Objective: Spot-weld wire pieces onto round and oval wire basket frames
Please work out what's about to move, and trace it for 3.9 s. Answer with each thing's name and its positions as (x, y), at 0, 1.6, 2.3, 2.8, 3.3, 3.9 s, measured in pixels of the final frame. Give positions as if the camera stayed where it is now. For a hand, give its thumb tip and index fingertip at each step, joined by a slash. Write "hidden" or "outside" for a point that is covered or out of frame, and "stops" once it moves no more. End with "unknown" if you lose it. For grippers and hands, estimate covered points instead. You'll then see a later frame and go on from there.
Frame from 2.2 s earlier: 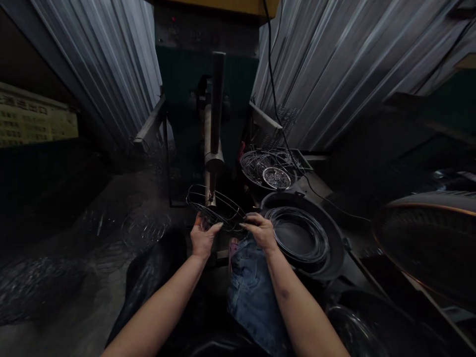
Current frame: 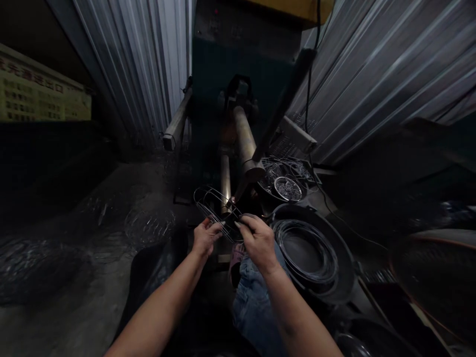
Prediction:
oval wire basket frame: (221, 213) (229, 213) (232, 213) (236, 218) (227, 212) (226, 210)
left hand: (224, 223)/(216, 216) (221, 216)/(229, 221) (223, 223)/(218, 217) (239, 234)/(227, 212) unknown
right hand: (241, 222)/(235, 222) (249, 216)/(244, 219) (258, 232)/(257, 229) (259, 235)/(252, 237) (246, 218)/(240, 222) (243, 212)/(236, 215)

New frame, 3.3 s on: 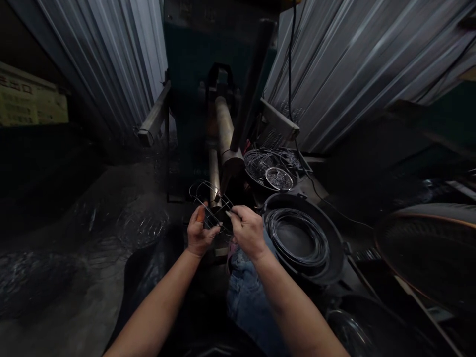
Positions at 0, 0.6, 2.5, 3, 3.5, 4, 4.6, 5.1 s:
oval wire basket frame: (214, 206) (214, 204) (218, 218) (212, 240) (210, 249) (208, 249) (204, 241) (202, 241)
right hand: (233, 211)/(228, 216) (230, 205)/(224, 208) (242, 243)/(241, 243) (242, 252)/(237, 243) (225, 267)/(220, 264) (223, 267)/(219, 258) (231, 269)/(229, 257) (230, 268)/(228, 266)

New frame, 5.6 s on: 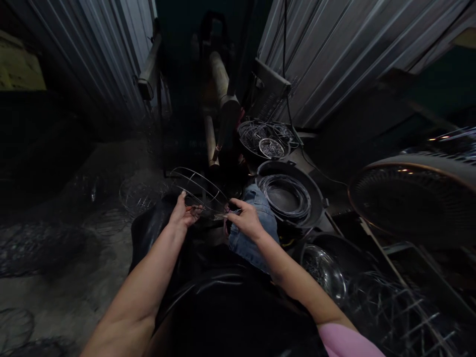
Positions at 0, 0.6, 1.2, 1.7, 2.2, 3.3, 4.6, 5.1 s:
oval wire basket frame: (199, 194) (196, 194) (200, 195) (202, 176) (207, 166) (212, 159) (217, 169) (213, 162)
left hand: (183, 192)/(195, 201) (182, 193)/(195, 200) (185, 191)/(192, 199) (203, 182)/(185, 173) (208, 173)/(197, 171) unknown
right hand: (228, 213)/(227, 201) (232, 209)/(231, 196) (233, 212)/(227, 197) (229, 188)/(225, 180) (234, 173)/(228, 172) (224, 155)/(219, 158) (237, 181)/(237, 178) (226, 162)/(222, 161)

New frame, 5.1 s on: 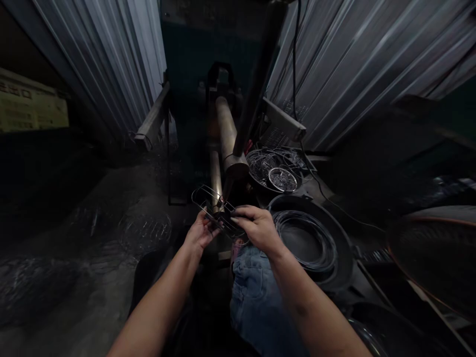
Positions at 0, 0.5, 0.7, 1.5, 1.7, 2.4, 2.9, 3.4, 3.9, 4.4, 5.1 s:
left hand: (207, 210)/(212, 214) (206, 209)/(214, 213) (207, 208)/(215, 214) (206, 213)/(212, 216) (206, 214)/(212, 218) (207, 209)/(215, 214) (216, 227)/(208, 217) (230, 229)/(217, 210) (229, 230)/(217, 211) (228, 230)/(217, 214) (222, 224)/(209, 208)
right hand: (234, 219)/(229, 218) (233, 220)/(228, 219) (232, 215)/(228, 215) (237, 216)/(232, 213) (240, 219)/(232, 215) (233, 211)/(228, 215) (251, 227)/(249, 223) (251, 236)/(248, 234) (251, 241)/(249, 238) (252, 239)/(246, 239) (235, 214)/(230, 217)

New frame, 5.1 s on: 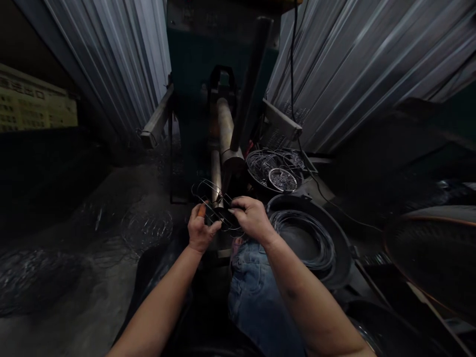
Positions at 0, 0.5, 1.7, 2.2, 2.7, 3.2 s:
right hand: (232, 208)/(228, 210) (232, 208)/(228, 210) (237, 203)/(234, 201) (236, 204)/(232, 202) (235, 201)/(233, 197) (239, 202)/(239, 195)

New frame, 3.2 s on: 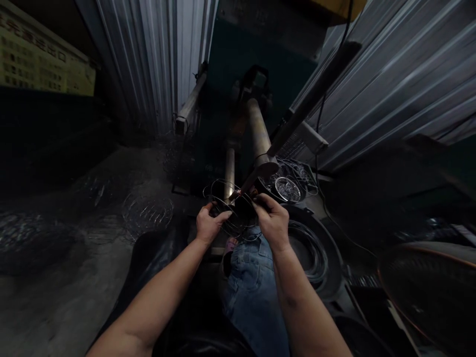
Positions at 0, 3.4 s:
oval wire basket frame: (232, 210) (148, 214)
left hand: (228, 212)/(218, 203) (138, 230)/(144, 228)
right hand: (256, 202)/(255, 196) (292, 288)/(298, 272)

